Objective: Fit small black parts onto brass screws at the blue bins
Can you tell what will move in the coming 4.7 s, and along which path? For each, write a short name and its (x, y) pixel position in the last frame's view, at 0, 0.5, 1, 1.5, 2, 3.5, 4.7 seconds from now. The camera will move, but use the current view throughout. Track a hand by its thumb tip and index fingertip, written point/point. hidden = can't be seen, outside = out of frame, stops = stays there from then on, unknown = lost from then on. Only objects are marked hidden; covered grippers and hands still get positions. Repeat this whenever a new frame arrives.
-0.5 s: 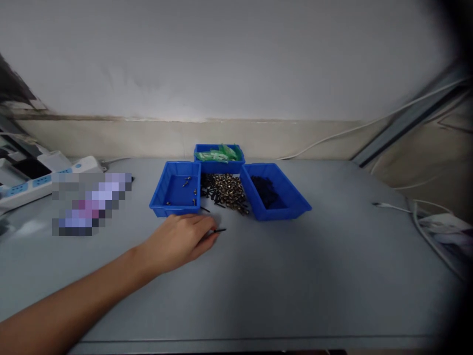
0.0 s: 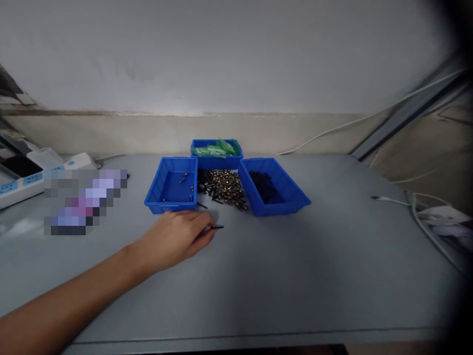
thin black sleeved screw part: (216, 228) (223, 232) (220, 230) (219, 235) (222, 239) (222, 233) (223, 229)
left hand: (212, 232)/(210, 231) (215, 237)/(215, 233) (214, 235)/(212, 234) (217, 240)/(210, 244) (219, 244)/(217, 244) (216, 236)/(213, 238) (216, 235)/(213, 238)
right hand: (269, 342)/(261, 330) (264, 270)/(248, 252) (227, 234)/(230, 240) (229, 237)/(230, 239) (229, 239)/(229, 245) (233, 240)/(234, 240) (231, 234)/(227, 231)

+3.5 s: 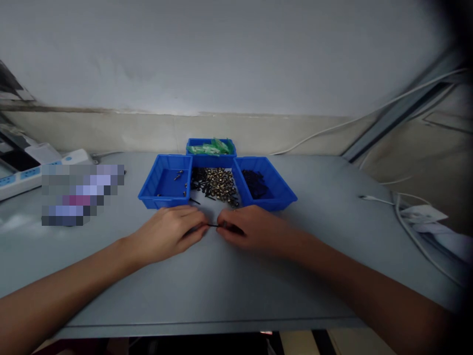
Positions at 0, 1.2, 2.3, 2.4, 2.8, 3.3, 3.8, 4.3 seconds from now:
left hand: (205, 229)/(203, 231) (206, 227)/(204, 231) (209, 231)/(202, 233) (207, 226)/(202, 229) (207, 226)/(203, 233) (197, 220)/(198, 204) (198, 218)/(198, 201) (182, 219)/(190, 221)
right hand: (222, 232)/(224, 233) (220, 227)/(217, 224) (219, 230)/(222, 232) (220, 225)/(220, 227) (222, 233)/(211, 226) (259, 186)/(242, 181) (236, 253)/(224, 245) (220, 236)/(216, 238)

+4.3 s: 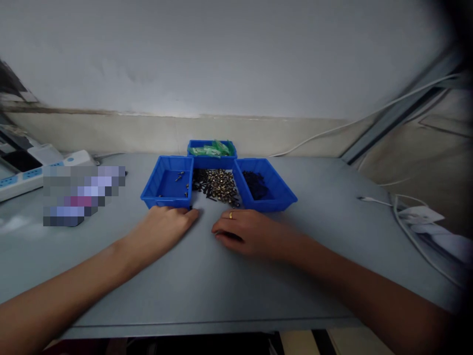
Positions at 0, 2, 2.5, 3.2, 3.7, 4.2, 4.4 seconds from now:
left hand: (183, 220)/(191, 222) (206, 230)/(200, 236) (207, 233)/(201, 237) (204, 227)/(198, 231) (208, 226)/(204, 230) (209, 230)/(211, 230) (208, 236)/(214, 234)

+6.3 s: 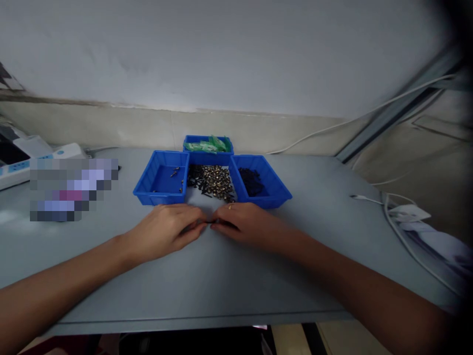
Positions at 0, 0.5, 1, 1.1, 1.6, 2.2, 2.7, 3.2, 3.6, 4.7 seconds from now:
right hand: (215, 227)/(216, 229) (216, 225)/(218, 227) (213, 227)/(216, 230) (213, 227)/(215, 230) (214, 226)/(212, 228) (215, 226)/(211, 225) (216, 222)/(209, 219) (216, 222)/(212, 223) (214, 224)/(212, 227) (214, 229)/(215, 234)

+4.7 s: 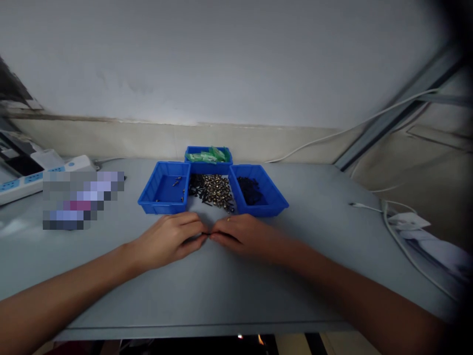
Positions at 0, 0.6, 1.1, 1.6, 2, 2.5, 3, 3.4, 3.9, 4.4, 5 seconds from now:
left hand: (204, 238)/(204, 239) (203, 241)/(201, 242) (203, 241)/(200, 245) (203, 243)/(200, 245) (203, 244)/(199, 245) (202, 244)/(201, 245) (202, 240)/(199, 242) (205, 242)/(203, 242) (202, 237)/(199, 239) (204, 244)/(199, 248) (205, 240)/(205, 240)

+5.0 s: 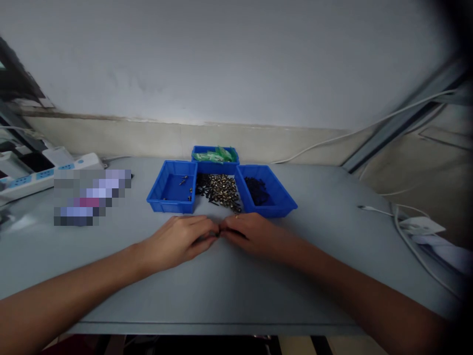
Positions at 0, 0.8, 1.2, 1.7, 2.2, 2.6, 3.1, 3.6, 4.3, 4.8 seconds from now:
left hand: (214, 238)/(213, 238) (213, 237)/(211, 238) (213, 237)/(208, 238) (210, 237)/(204, 242) (210, 237)/(206, 241) (212, 236)/(205, 239) (215, 239)/(210, 241) (214, 240)/(211, 241) (212, 235)/(205, 238) (212, 236)/(204, 239)

